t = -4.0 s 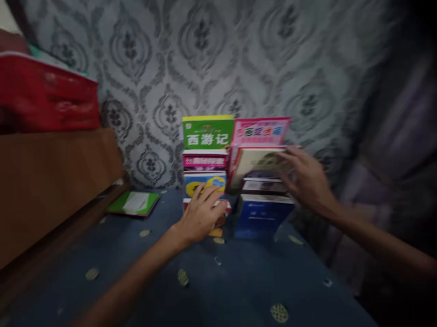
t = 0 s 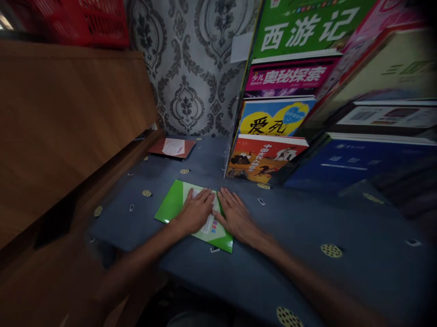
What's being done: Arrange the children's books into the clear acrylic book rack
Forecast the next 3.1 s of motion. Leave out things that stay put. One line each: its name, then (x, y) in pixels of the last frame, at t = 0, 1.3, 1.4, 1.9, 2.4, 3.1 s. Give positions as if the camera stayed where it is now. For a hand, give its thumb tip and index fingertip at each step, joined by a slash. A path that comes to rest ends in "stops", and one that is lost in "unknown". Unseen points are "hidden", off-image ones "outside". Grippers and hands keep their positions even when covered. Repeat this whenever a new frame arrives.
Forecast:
thin green book with white panel: (195, 213) (195, 213) (196, 213) (199, 213) (195, 214) (208, 212)
left hand: (211, 204)/(214, 195) (204, 222)/(211, 211) (205, 235)/(216, 223) (168, 228)/(175, 209) (184, 249)/(192, 230) (191, 227)/(191, 230)
right hand: (212, 211)/(214, 191) (217, 254)/(203, 243) (217, 255)/(205, 240) (218, 250)/(211, 233) (220, 248)/(208, 236) (239, 235)/(232, 221)

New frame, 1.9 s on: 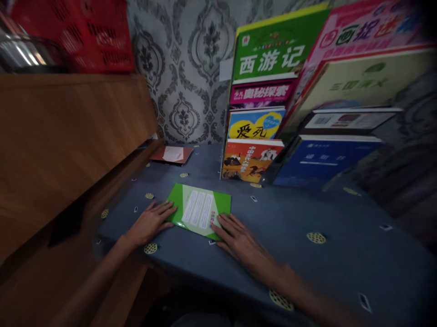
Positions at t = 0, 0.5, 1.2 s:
left hand: (171, 224)/(176, 208) (186, 241)/(192, 225) (191, 219)/(192, 223)
right hand: (216, 241)/(209, 227) (218, 240)/(207, 229) (233, 224)/(227, 214)

